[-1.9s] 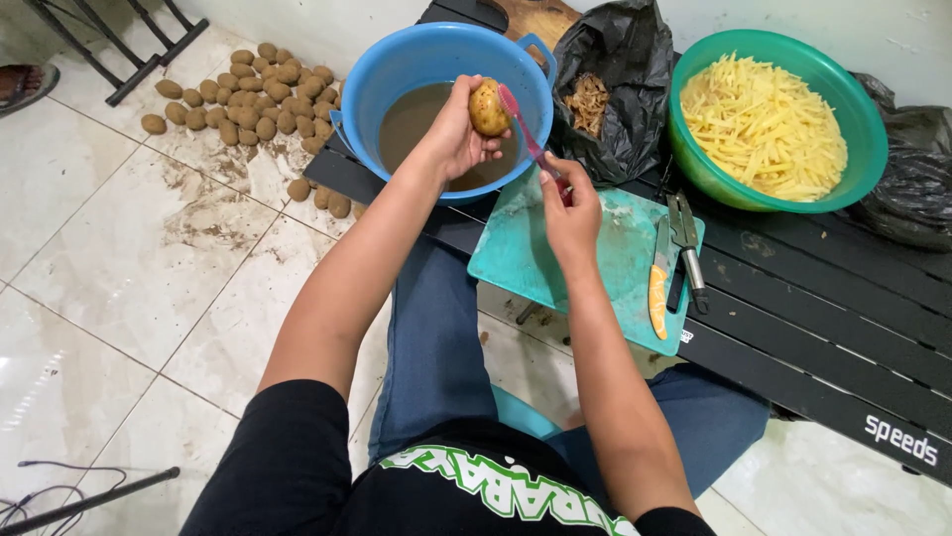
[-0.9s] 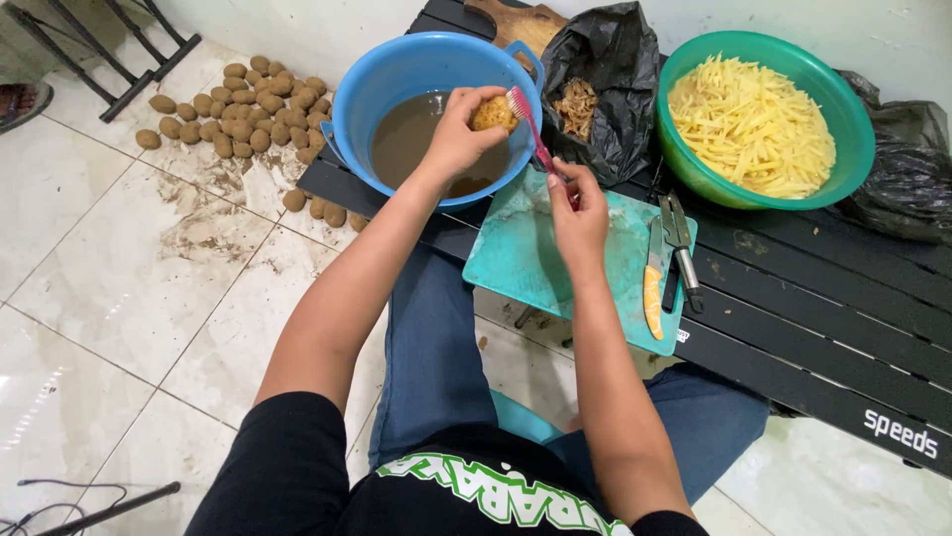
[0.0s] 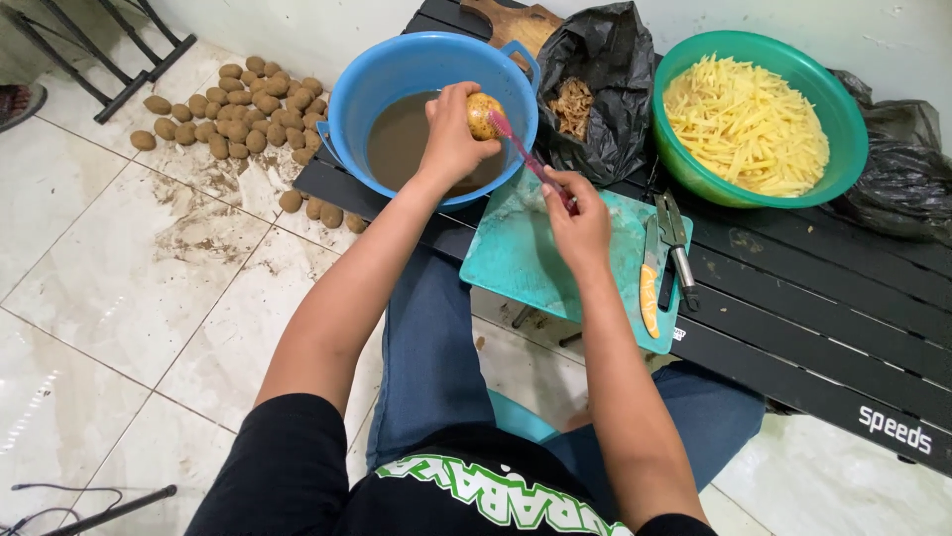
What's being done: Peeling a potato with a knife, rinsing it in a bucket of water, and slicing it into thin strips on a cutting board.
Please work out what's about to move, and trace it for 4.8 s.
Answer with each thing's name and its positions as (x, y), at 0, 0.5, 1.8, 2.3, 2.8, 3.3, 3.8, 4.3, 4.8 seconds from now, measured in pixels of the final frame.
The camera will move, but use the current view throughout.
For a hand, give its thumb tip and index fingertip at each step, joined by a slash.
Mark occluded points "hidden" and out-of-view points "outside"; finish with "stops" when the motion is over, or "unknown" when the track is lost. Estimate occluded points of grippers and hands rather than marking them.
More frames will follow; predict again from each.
yellow-brown potato: (482, 116) (500, 123) (495, 109) (474, 103) (476, 126) (483, 118) (470, 116) (456, 105) (463, 153)
pink toothbrush: (530, 159) (539, 150) (547, 147) (521, 148) (534, 149) (528, 149) (506, 149) (532, 154) (537, 153)
left hand: (492, 145)/(475, 88) (500, 154)/(499, 97) (498, 142)/(493, 79) (447, 88)/(488, 90) (459, 88)/(480, 108) (470, 86)/(493, 109) (454, 91)/(484, 109) (460, 85)/(459, 87) (452, 179)/(468, 142)
right hand: (547, 191)/(549, 178) (553, 180)/(556, 164) (561, 183)/(563, 168) (529, 186)/(532, 168) (551, 184)/(552, 166) (536, 187)/(539, 169) (514, 189)/(517, 169) (543, 194)/(547, 176) (549, 187)/(551, 172)

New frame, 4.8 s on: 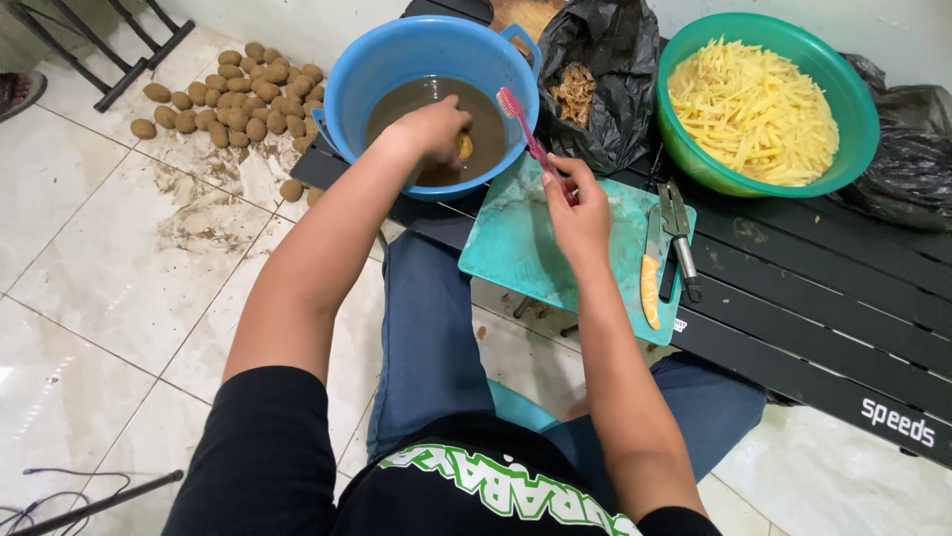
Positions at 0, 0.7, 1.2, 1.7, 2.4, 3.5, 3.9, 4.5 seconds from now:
yellow-brown potato: (461, 146) (431, 118) (439, 101) (454, 109) (448, 110) (477, 110) stops
pink toothbrush: (535, 146) (485, 142) (525, 126) (558, 142) (580, 161) (529, 146) (532, 147) (534, 154)
left hand: (450, 172)/(466, 135) (425, 137)/(428, 99) (424, 75)/(438, 83) (436, 123)/(463, 95) (440, 132)/(447, 91) (483, 129)/(468, 88) (475, 138)/(471, 88) (471, 137)/(468, 91)
right hand: (547, 181)/(550, 165) (510, 139)/(508, 134) (550, 146)/(545, 136) (581, 177)/(579, 161) (599, 203)/(602, 184) (543, 186)/(545, 165) (544, 186)/(545, 168) (552, 193)/(553, 177)

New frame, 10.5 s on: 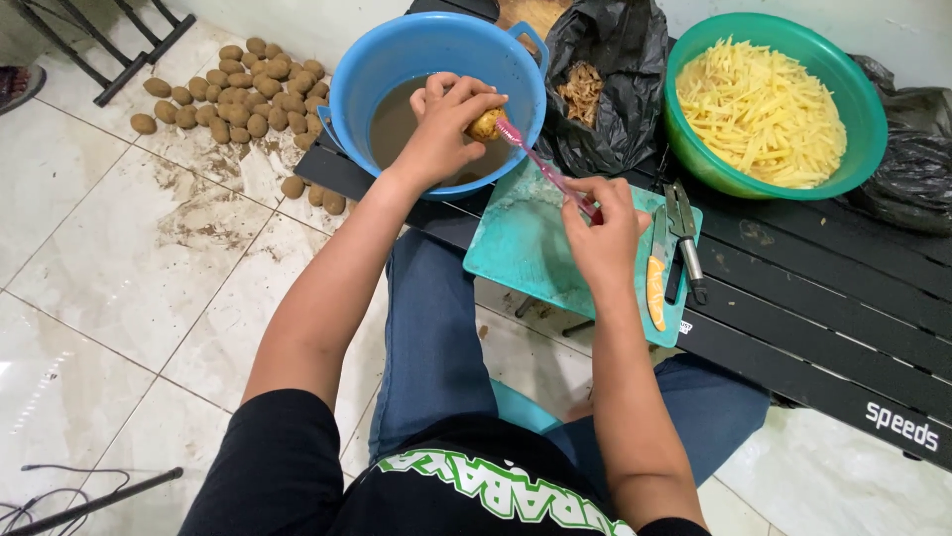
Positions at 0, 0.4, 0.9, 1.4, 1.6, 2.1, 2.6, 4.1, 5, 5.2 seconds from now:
yellow-brown potato: (485, 122) (488, 123) (483, 121) (462, 103) (464, 107) (469, 111) (469, 111) (455, 96) stops
pink toothbrush: (546, 170) (544, 171) (550, 165) (544, 151) (529, 152) (524, 146) (518, 152) (533, 179) (552, 153) (552, 154)
left hand: (475, 148)/(504, 103) (475, 148)/(506, 104) (478, 146)/(501, 98) (453, 76)/(455, 89) (453, 78)/(476, 102) (453, 78)/(485, 113) (453, 80)/(483, 115) (434, 64)/(471, 99) (436, 69)/(464, 93) (437, 69)/(463, 88)
right hand: (565, 205)/(566, 189) (562, 205)/(564, 192) (569, 198)/(569, 185) (565, 191)/(567, 174) (544, 190)/(547, 175) (543, 183)/(543, 166) (537, 186)/(538, 173) (550, 212)/(553, 196) (567, 184)/(567, 161) (569, 195)/(580, 163)

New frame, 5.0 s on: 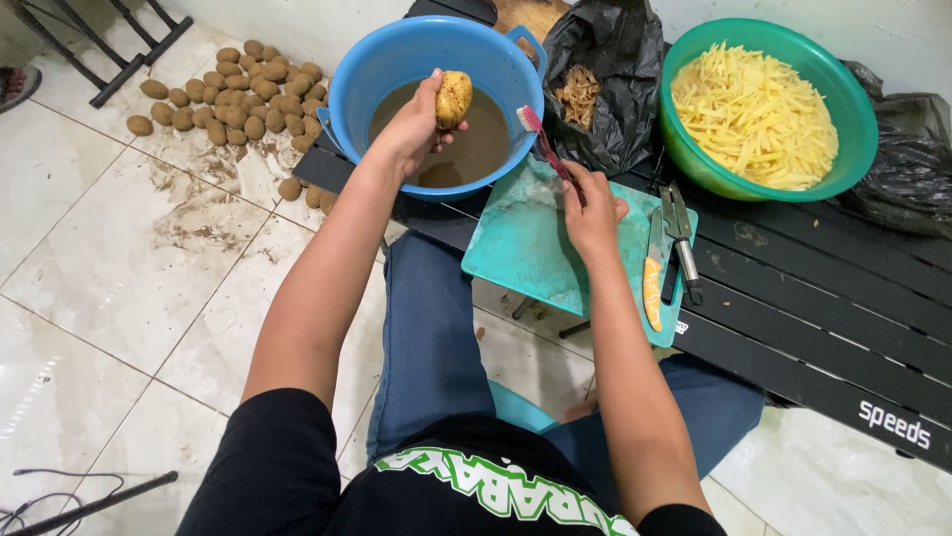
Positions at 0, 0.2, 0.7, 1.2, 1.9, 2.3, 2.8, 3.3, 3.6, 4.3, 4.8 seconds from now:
yellow-brown potato: (452, 98) (451, 99) (466, 89) (594, 227) (567, 222) (568, 230) (563, 230) stops
metal peeler: (681, 240) (681, 240) (681, 240) (692, 247) (652, 272) (631, 267) (643, 261) (628, 261) (604, 253) stops
left hand: (436, 71)/(463, 95) (436, 71)/(462, 90) (476, 103)/(461, 58) (605, 247)/(602, 204) (563, 214)/(564, 200) (564, 222)/(567, 207) (557, 221)/(563, 205) (551, 215)/(570, 204) (545, 208)/(564, 208) (545, 202)/(563, 204) (550, 208)/(567, 202)
right hand: (564, 186)/(564, 163) (567, 197)/(578, 165) (687, 267)/(702, 254) (681, 276)/(687, 269) (654, 299)/(636, 292) (639, 284)/(613, 289) (649, 290)/(629, 299) (625, 280)/(619, 275) (601, 275)/(607, 264) stops

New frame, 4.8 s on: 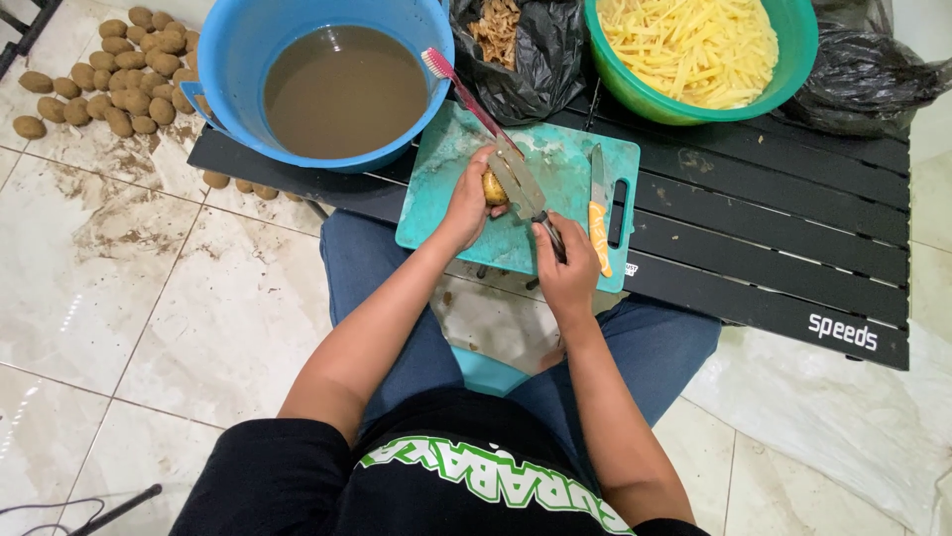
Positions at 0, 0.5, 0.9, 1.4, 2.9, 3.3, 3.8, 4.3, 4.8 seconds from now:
yellow-brown potato: (497, 182) (504, 187) (499, 181) (511, 188) (513, 197) (500, 185) (502, 189) (514, 204) (497, 176)
metal peeler: (534, 211) (541, 210) (541, 212) (547, 207) (542, 212) (538, 216) (540, 213) (545, 211) (562, 187)
left hand: (485, 156)/(503, 147) (491, 161)/(514, 153) (483, 156)/(506, 143) (497, 169)/(514, 151) (505, 169)/(512, 184) (489, 157)/(501, 162) (490, 158)/(501, 166) (508, 177)/(516, 187) (480, 153)/(505, 151)
right hand: (538, 223)/(548, 215) (546, 221)/(555, 213) (549, 224)/(549, 220) (558, 218)/(552, 218) (548, 223)/(547, 224) (547, 226)/(544, 229) (550, 223)/(543, 230) (553, 220)/(544, 228) (571, 201)/(564, 207)

